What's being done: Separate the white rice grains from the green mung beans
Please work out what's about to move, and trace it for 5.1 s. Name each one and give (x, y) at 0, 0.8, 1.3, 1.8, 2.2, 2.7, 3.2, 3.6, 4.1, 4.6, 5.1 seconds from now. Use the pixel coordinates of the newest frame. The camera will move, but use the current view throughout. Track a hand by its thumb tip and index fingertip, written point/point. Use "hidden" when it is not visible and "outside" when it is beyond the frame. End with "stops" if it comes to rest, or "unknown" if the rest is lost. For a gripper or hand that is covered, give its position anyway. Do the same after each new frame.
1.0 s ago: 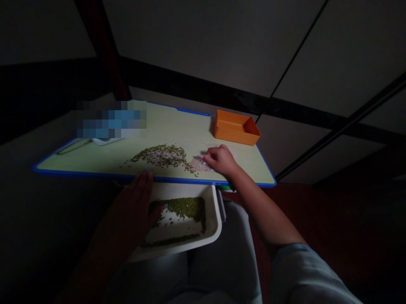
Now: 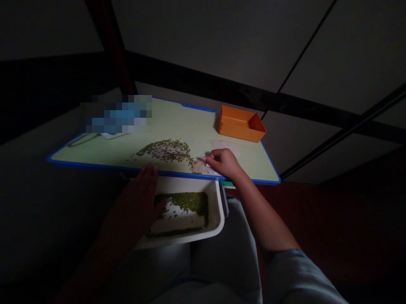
translucent pink plastic triangle ruler: (202, 167) (204, 160) (205, 159) (206, 163) (205, 162) (203, 161) (204, 159) (206, 158) (206, 158) (207, 157) (210, 155)
right hand: (202, 158)/(211, 165) (208, 151)/(216, 161) (208, 152)/(215, 161) (207, 155)/(215, 163) (206, 155)/(215, 163) (204, 153)/(213, 161) (205, 151)/(213, 159) (208, 151)/(215, 159) (208, 150)/(215, 159) (211, 148)/(219, 158) (212, 147)/(219, 157)

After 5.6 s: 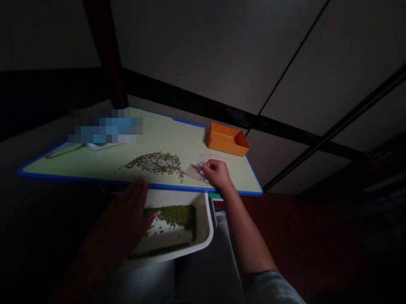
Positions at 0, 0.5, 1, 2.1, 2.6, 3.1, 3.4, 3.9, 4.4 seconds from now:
translucent pink plastic triangle ruler: (196, 172) (194, 173) (191, 174) stops
right hand: (200, 164)/(207, 173) (196, 165)/(203, 173) (195, 166)/(202, 173) (193, 164)/(199, 171) (194, 166)/(201, 173) (192, 168)/(200, 174) stops

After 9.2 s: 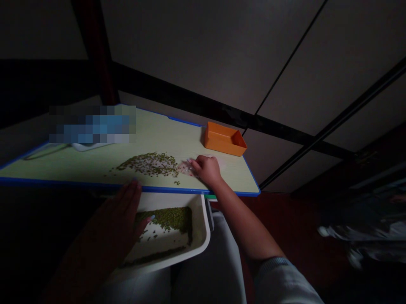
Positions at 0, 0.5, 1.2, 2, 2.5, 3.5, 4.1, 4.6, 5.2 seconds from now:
translucent pink plastic triangle ruler: (187, 168) (188, 172) (187, 174) (188, 174) (188, 173) (186, 171) (185, 174) (184, 172) (183, 176)
right hand: (189, 160)/(196, 168) (192, 163)/(199, 172) (189, 166)/(196, 173) (190, 167)/(197, 174) (191, 165)/(198, 173) (189, 164)/(195, 170) (187, 165)/(194, 172) (185, 165)/(192, 171) (183, 169)/(192, 174)

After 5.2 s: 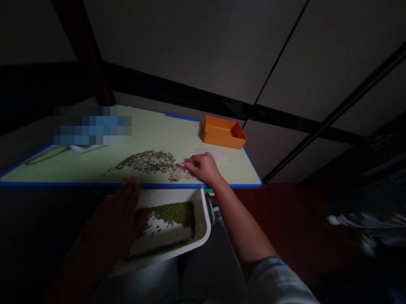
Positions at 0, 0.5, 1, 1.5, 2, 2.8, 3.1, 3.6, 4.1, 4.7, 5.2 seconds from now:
translucent pink plastic triangle ruler: (181, 172) (180, 175) (181, 176) (182, 172) (179, 172) (179, 174) (179, 175) (174, 176) (207, 163) (195, 163) (194, 169)
right hand: (180, 165)/(190, 169) (180, 168)/(191, 172) (180, 169)/(192, 174) (182, 163)/(192, 170) (179, 165)/(188, 170) (179, 166)/(189, 172) (179, 166)/(187, 171) (176, 168)/(186, 174) (212, 155)/(217, 166) (198, 157)/(203, 165) (198, 161)/(205, 170)

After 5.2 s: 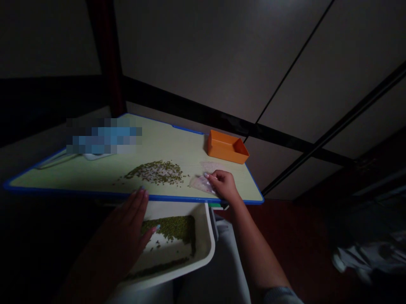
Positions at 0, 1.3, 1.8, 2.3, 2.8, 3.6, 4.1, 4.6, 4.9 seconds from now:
right hand: (205, 175)/(211, 184) (201, 178)/(208, 185) (201, 178)/(209, 185) (199, 179)/(207, 187) (200, 177)/(206, 185) (197, 176)/(204, 184) (202, 174)/(207, 182) (206, 170)/(211, 181) (201, 171)/(206, 180)

